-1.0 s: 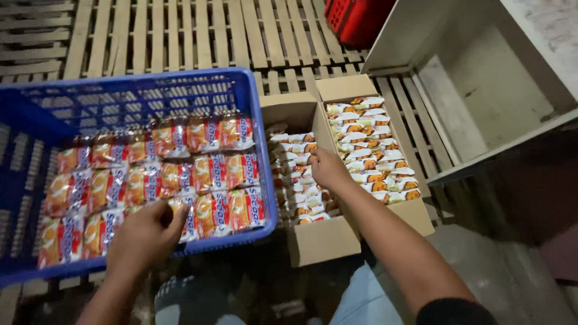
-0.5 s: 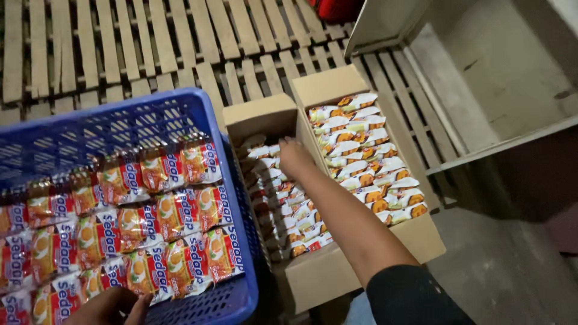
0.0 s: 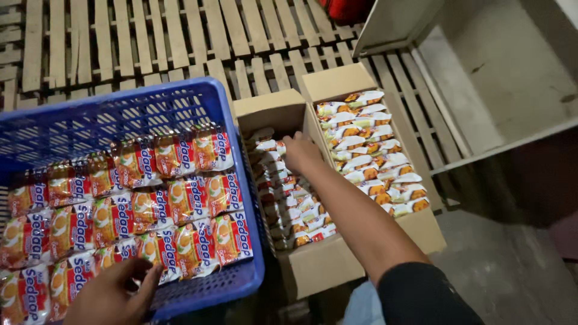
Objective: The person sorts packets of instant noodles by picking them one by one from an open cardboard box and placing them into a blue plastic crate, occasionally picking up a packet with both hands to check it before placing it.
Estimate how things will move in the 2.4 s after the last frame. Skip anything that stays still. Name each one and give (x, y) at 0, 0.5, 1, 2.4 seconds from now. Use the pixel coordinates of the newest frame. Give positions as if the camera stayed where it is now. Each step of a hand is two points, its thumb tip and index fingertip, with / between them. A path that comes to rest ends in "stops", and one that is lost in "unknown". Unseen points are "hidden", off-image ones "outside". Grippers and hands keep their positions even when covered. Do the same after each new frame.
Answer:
red and white Sedaap instant noodle packet: (278, 147) (308, 241) (288, 313) (61, 178)
left hand: (163, 273)/(156, 282) (169, 289)/(171, 266) (270, 322)/(247, 280) (92, 176)/(91, 173)
right hand: (291, 161)/(287, 148) (333, 281)/(320, 271) outside (254, 224)/(277, 174)

